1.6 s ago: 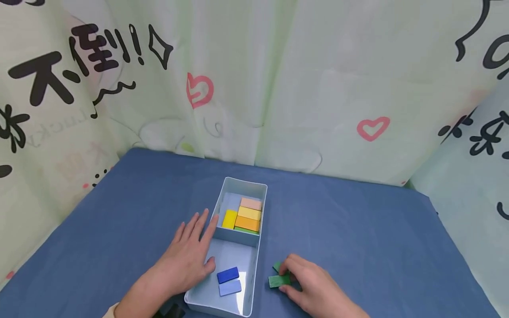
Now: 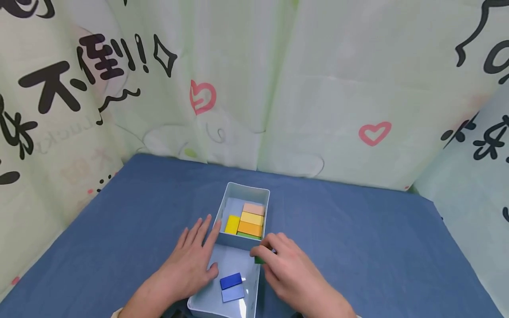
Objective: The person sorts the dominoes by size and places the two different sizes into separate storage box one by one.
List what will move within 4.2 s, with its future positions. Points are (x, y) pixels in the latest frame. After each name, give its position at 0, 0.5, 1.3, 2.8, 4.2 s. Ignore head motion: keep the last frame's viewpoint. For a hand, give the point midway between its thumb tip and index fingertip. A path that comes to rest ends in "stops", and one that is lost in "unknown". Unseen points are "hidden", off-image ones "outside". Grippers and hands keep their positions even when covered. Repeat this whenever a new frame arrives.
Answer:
dark green domino: (262, 259) (244, 266) (236, 263) stops
right hand: (266, 257) (245, 267) (240, 262) (276, 258) (288, 272)

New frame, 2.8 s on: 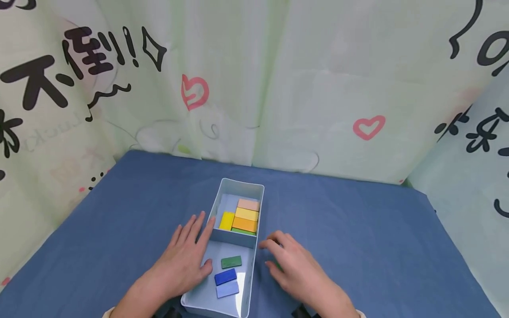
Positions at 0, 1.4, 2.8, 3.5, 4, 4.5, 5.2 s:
dark green domino: hidden (279, 269) (275, 257) (246, 246) (235, 253) (224, 256) (215, 252)
right hand: (270, 254) (282, 267) (278, 255) (249, 247) (239, 251) (231, 251) (230, 252)

